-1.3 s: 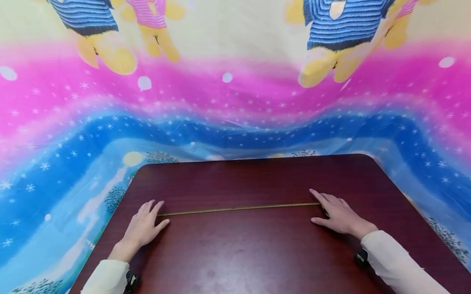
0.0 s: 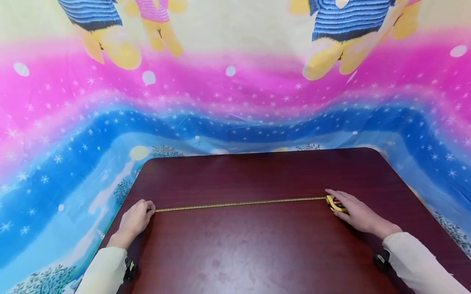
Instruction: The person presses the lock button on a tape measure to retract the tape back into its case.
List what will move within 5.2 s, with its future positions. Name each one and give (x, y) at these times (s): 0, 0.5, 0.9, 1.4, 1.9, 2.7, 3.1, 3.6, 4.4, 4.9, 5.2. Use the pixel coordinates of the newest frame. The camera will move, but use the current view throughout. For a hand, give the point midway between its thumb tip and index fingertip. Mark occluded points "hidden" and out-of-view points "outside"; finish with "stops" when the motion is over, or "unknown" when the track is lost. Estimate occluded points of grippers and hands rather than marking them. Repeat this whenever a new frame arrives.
yellow tape measure: (336, 203) (338, 203) (343, 201) (348, 198) (351, 200) (352, 201) (354, 201) (353, 198) stops
left hand: (155, 213) (155, 210) (158, 205) (161, 199) (162, 198) (161, 196) (162, 197) (162, 197) (158, 200) stops
right hand: (333, 202) (336, 202) (341, 202) (347, 204) (347, 204) (348, 204) (350, 205) (349, 202) (348, 196) stops

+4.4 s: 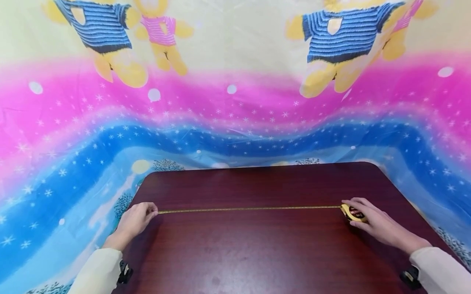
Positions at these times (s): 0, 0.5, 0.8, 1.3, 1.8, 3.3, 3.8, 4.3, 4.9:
yellow tape measure: (353, 213) (352, 213) (351, 211) (350, 211) (348, 210) (337, 209) (334, 209) (333, 212) (332, 213)
right hand: (349, 212) (349, 212) (347, 211) (346, 212) (344, 211) (335, 209) (333, 209) (330, 211) (329, 212)

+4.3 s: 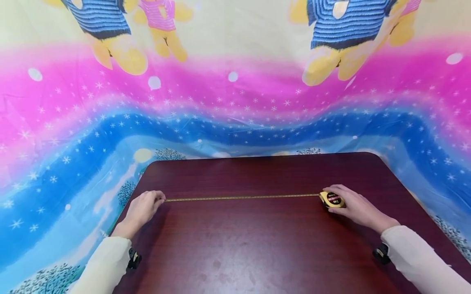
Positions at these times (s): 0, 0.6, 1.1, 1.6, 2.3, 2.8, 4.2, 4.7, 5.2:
yellow tape measure: (333, 200) (331, 201) (329, 200) (328, 200) (327, 201) (325, 202) (320, 203) (319, 202) (317, 202)
left hand: (165, 201) (167, 203) (168, 203) (169, 203) (170, 203) (171, 203) (174, 204) (176, 203) (178, 205)
right hand: (330, 199) (329, 201) (328, 200) (326, 201) (324, 201) (323, 202) (318, 203) stops

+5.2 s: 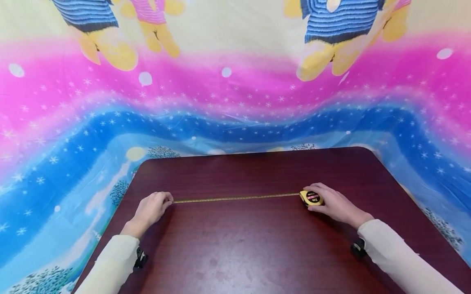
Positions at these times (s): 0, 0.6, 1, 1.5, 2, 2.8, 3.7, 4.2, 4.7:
yellow tape measure: (311, 198) (311, 198) (309, 198) (305, 198) (301, 198) (300, 196) (295, 199) (294, 198) (291, 197)
left hand: (173, 203) (176, 204) (176, 203) (177, 204) (177, 204) (181, 202) stops
right hand: (309, 200) (308, 199) (307, 199) (302, 199) (297, 199) (297, 197) (292, 200) (291, 199) (288, 198)

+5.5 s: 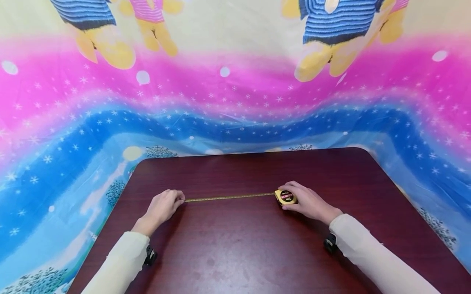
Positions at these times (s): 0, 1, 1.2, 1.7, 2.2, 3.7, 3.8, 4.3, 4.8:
yellow tape measure: (286, 197) (283, 198) (281, 198) (280, 198) (278, 198) (277, 201) (276, 201) (274, 202) (271, 201)
left hand: (184, 202) (189, 203) (190, 203) (193, 202) (197, 202) (204, 205) (204, 205) (209, 204) (212, 204)
right hand: (283, 199) (280, 200) (279, 200) (277, 200) (276, 200) (273, 202) (273, 202) (271, 203) (269, 203)

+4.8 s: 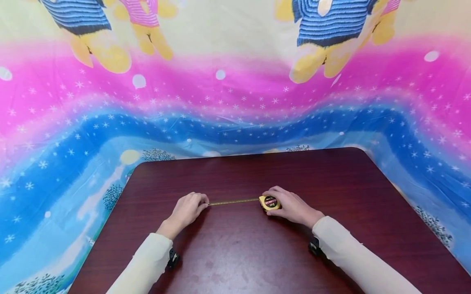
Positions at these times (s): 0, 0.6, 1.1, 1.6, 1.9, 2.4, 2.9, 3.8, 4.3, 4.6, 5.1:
yellow tape measure: (269, 203) (267, 203) (265, 204) (264, 204) (262, 204) (261, 204) (260, 204) (257, 205) (256, 206) stops
left hand: (210, 206) (212, 206) (215, 207) (218, 207) (221, 207) (225, 205) (228, 205) (234, 204) (237, 205) (238, 206) (240, 206)
right hand: (267, 204) (265, 205) (262, 205) (260, 206) (259, 207) (258, 206) (257, 206) (254, 207) (252, 208) stops

